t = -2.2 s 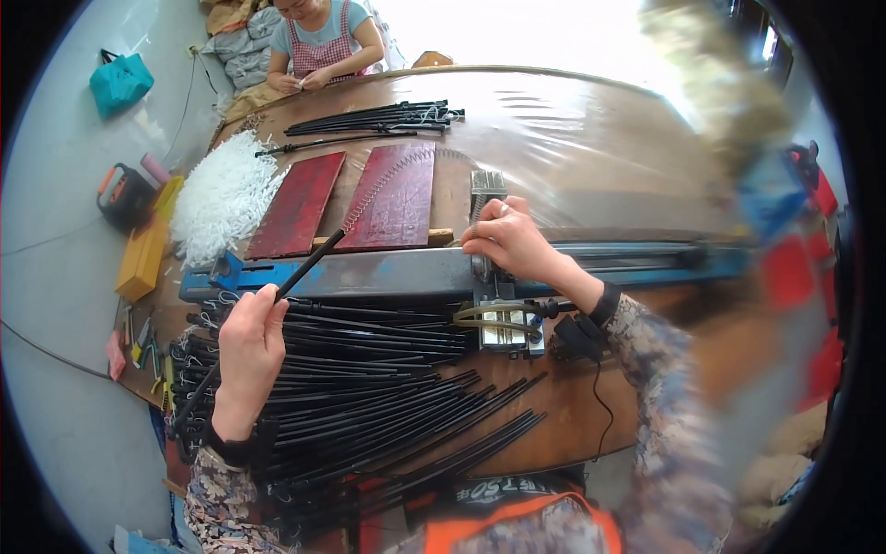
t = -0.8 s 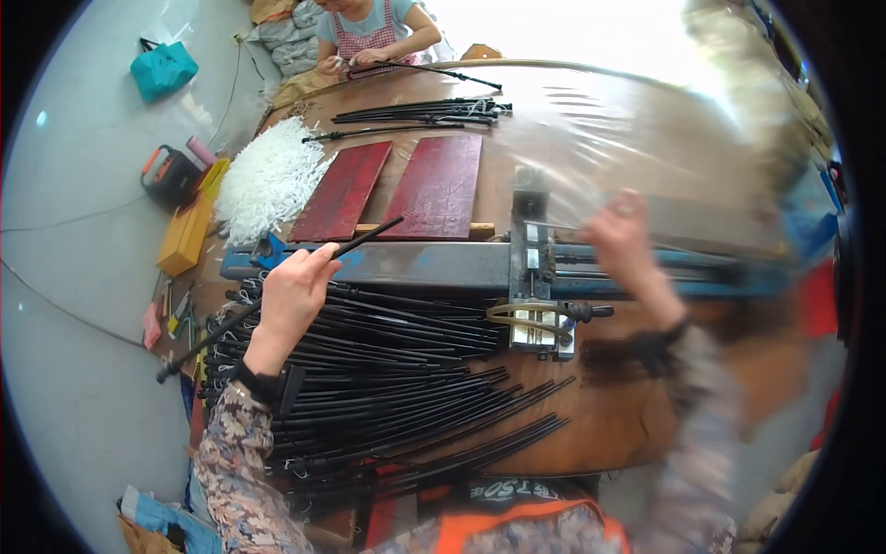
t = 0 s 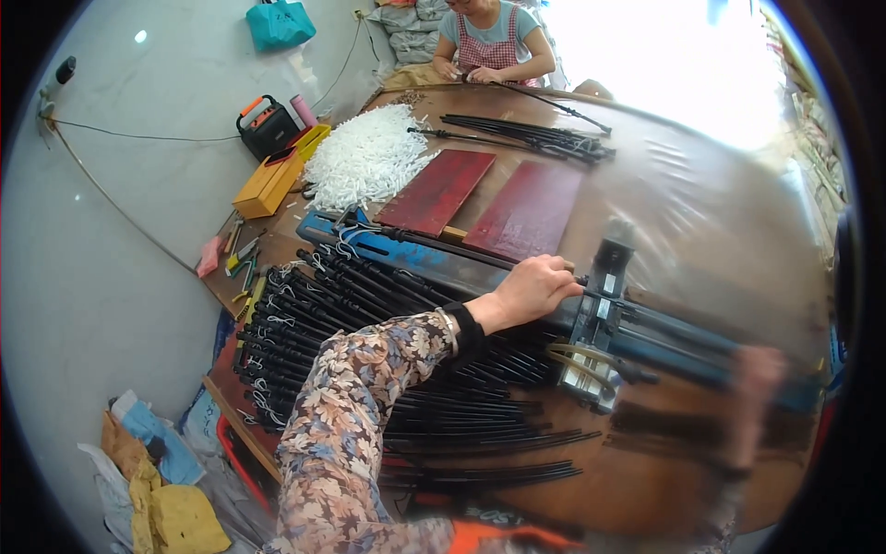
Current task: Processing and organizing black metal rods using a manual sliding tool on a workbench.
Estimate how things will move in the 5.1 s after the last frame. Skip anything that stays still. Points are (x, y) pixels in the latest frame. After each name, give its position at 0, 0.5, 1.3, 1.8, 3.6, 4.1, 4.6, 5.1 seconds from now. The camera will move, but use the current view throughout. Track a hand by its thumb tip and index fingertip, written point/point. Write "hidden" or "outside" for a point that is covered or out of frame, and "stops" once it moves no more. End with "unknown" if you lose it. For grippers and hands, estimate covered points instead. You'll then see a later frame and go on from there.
black metal rod: (473, 253) (475, 253) (495, 233) hidden hidden hidden hidden hidden
black metal rod: hidden hidden hidden hidden (596, 318) (544, 340) (287, 215) (320, 258)
long coil spring: hidden hidden hidden hidden (706, 424) (684, 421) (674, 97) (581, 122)
left hand: (578, 289)/(563, 288) (567, 289)/(552, 287) (510, 256)/(517, 251) (508, 362)/(501, 340) (614, 358)/(646, 359) (562, 341)/(595, 337) (325, 214)/(325, 198) (355, 256)/(353, 247)
right hand: (745, 362)/(746, 354) (660, 400)/(669, 377) (701, 400)/(698, 404) (627, 442)/(633, 438) (691, 404)/(718, 386) (668, 401)/(692, 381) (641, 273)/(637, 271) (612, 248)/(610, 249)

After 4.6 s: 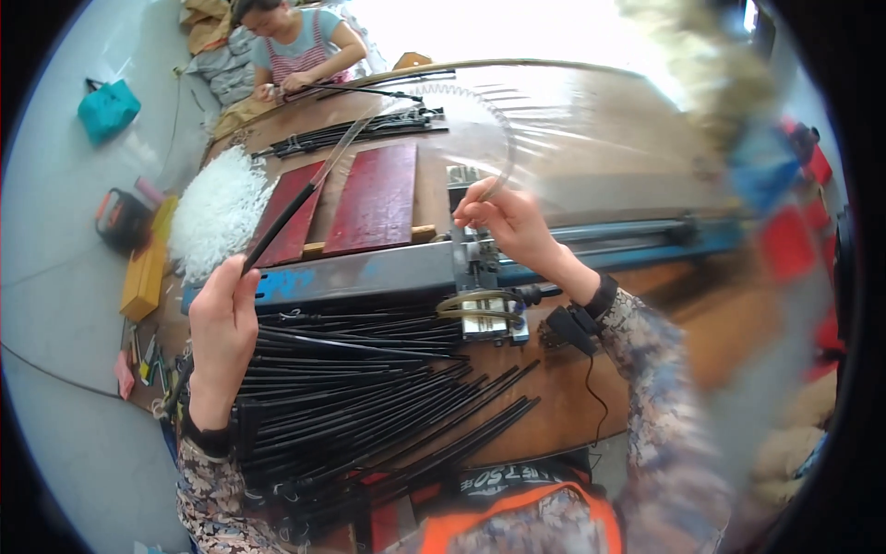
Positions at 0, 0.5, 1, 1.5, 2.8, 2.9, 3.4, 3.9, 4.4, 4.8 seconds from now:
black metal rod: (228, 291) (256, 313) (256, 320) (346, 263) (349, 258) (351, 256) (356, 259) (368, 257) (339, 233) (329, 191)
long coil spring: (443, 89) (387, 131) hidden hidden hidden hidden hidden hidden hidden hidden
metal sliding carriage: (687, 231) (687, 231) (687, 231) (658, 233) (650, 231) (651, 230) (607, 234) (668, 238) stops
left hand: (252, 278)/(246, 268) (277, 298)/(273, 292) (292, 293)/(287, 279) (405, 252)/(401, 245) (438, 251)/(427, 247) (439, 248)/(429, 246) (446, 252)/(437, 246) (445, 249)/(435, 250) (394, 238)/(391, 230) (427, 334)/(410, 331)
right hand: (471, 209)/(468, 210) (445, 203)/(445, 203) (510, 227)/(504, 225) (629, 229)/(631, 229) (627, 227)/(628, 229) (626, 227)/(628, 228) (594, 245)/(589, 238) (548, 296)/(542, 280) (539, 345)/(532, 311) (548, 323)/(546, 315)

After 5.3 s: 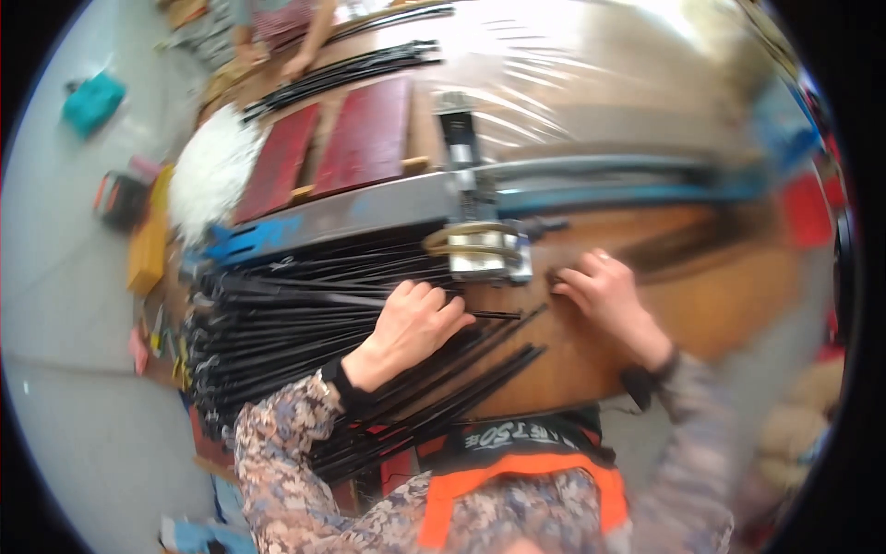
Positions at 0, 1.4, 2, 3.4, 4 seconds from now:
black metal rod: (371, 303) (489, 202) (470, 219) (260, 444) (397, 268)
long coil spring: hidden (696, 253) (656, 251) (517, 100) hidden
metal sliding carriage: (709, 180) (709, 180) (709, 180) (709, 180) (747, 223)
left hand: (469, 319)/(448, 317) (523, 226)/(537, 215) (497, 230)/(524, 208) (301, 402)/(284, 385) (513, 256)/(496, 249)
right hand: (563, 288)/(566, 277) (659, 230)/(680, 201) (632, 251)/(636, 226) (570, 234)/(567, 226) (726, 217)/(727, 219)

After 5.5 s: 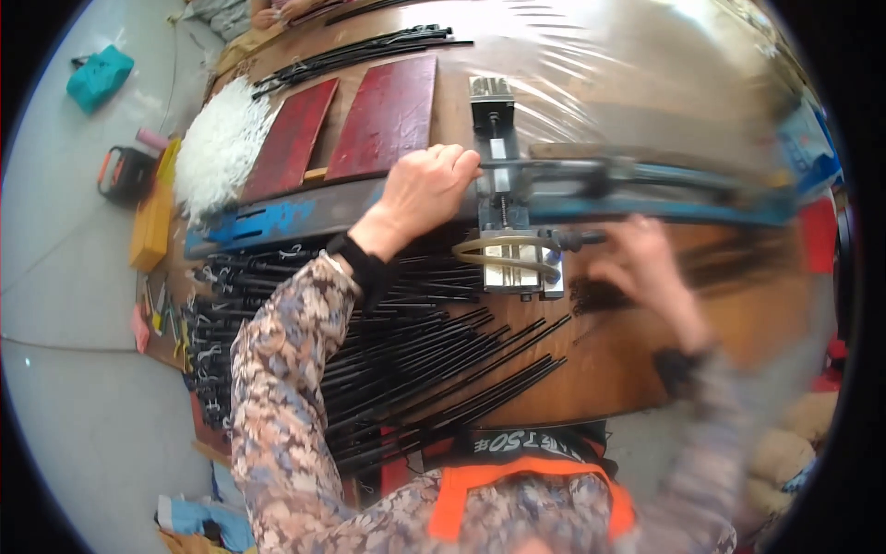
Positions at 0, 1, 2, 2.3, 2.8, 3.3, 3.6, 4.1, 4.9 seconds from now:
black metal rod: hidden (360, 315) (440, 259) (446, 242) (435, 308) (228, 269) (227, 311) (239, 301) (359, 214)
long coil spring: hidden hidden (702, 313) (700, 296) (668, 329) (546, 62) (431, 40) hidden hidden
metal sliding carriage: (605, 177) (605, 177) (605, 177) (605, 177) (605, 177) (605, 177) (605, 177) (605, 177) (752, 227)
left hand: (464, 173)/(451, 173) (464, 320)/(462, 310) (489, 274)/(530, 256) (487, 253)/(525, 226) (461, 308)/(497, 289) (237, 272)/(232, 246) (245, 302)/(240, 283) (290, 273)/(288, 246) (501, 207)/(486, 205)
right hand: (601, 274)/(601, 251) (571, 317)/(577, 316) (627, 266)/(644, 241) (627, 278)/(655, 240) (628, 297)/(656, 271) (530, 176)/(521, 153) (522, 177)/(523, 173) (626, 184)/(622, 185) (738, 214)/(737, 209)

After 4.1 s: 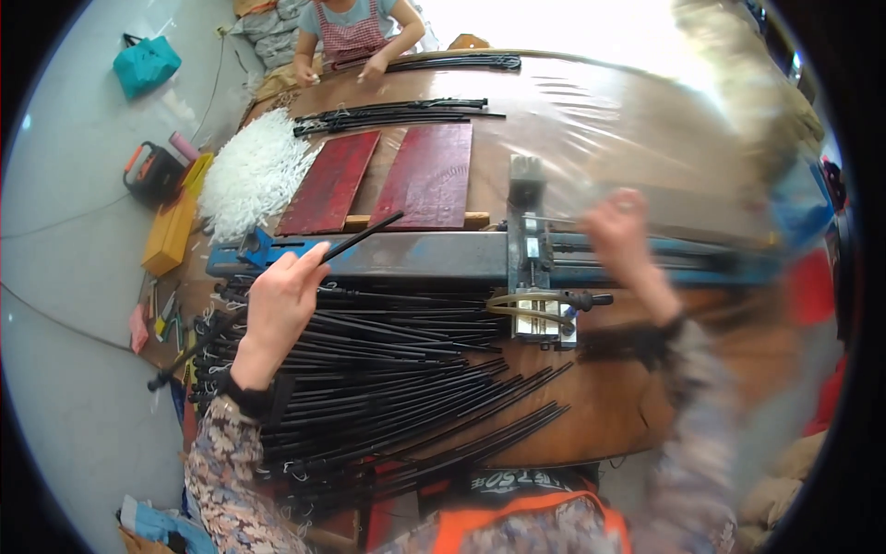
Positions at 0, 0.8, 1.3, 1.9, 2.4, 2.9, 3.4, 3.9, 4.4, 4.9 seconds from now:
black metal rod: (274, 288) (387, 234) (377, 234) (387, 223) (346, 171) hidden hidden hidden hidden hidden
black metal rod: hidden hidden hidden hidden hidden (383, 339) (435, 369) (443, 274) (469, 273) (429, 285)
long coil spring: hidden hidden hidden hidden hidden hidden (687, 359) (674, 343) (673, 345) (638, 331)
metal sliding carriage: (725, 263) (706, 259) (730, 265) stops
left hand: (329, 269)/(331, 246) (497, 240)/(485, 238) (474, 237)/(459, 239) (470, 226)/(458, 226) (381, 337)/(374, 330) (421, 356)/(439, 330) (457, 384)/(484, 357) (474, 301)/(499, 291) (500, 290)/(531, 272) (448, 293)/(475, 273)
right hand: (593, 227)/(590, 227) (694, 250)/(693, 246) (628, 309)/(629, 290) (582, 338)/(582, 308) (584, 350)/(588, 342) (558, 377)/(559, 368) (562, 384)/(566, 365) (632, 329)/(654, 303) (619, 321)/(643, 286) (601, 303)/(622, 273)

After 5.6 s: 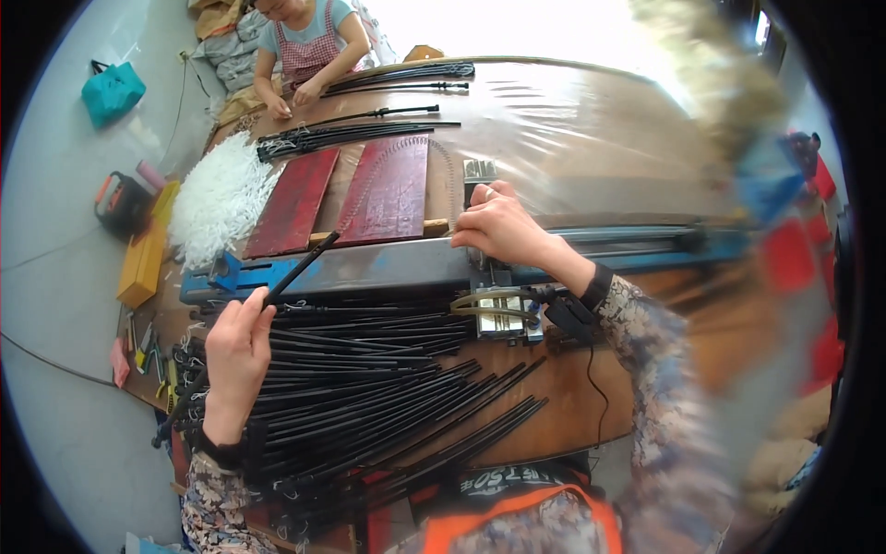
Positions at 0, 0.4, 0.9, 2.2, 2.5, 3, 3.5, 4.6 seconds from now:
black metal rod: (245, 320) (330, 275) (368, 248) (317, 223) (338, 141) (338, 141) (338, 141) hidden
black metal rod: hidden hidden hidden hidden hidden (374, 344) (460, 382) (532, 266)
metal sliding carriage: (689, 242) (657, 227) (671, 243) (690, 235) stops
left hand: (271, 307)/(268, 284) (366, 270)/(369, 251) (460, 246)/(448, 247) (374, 251)/(367, 246) (352, 340)/(353, 336) (399, 351)/(430, 325) (501, 385)/(529, 359) (558, 285)/(585, 263)
right hand: (457, 242)/(465, 235) (633, 228)/(634, 227) (656, 238)/(655, 233) (558, 345)/(558, 328) (562, 337)/(561, 327) (552, 353)/(551, 344) (566, 374)/(568, 358) (573, 371)/(573, 347)

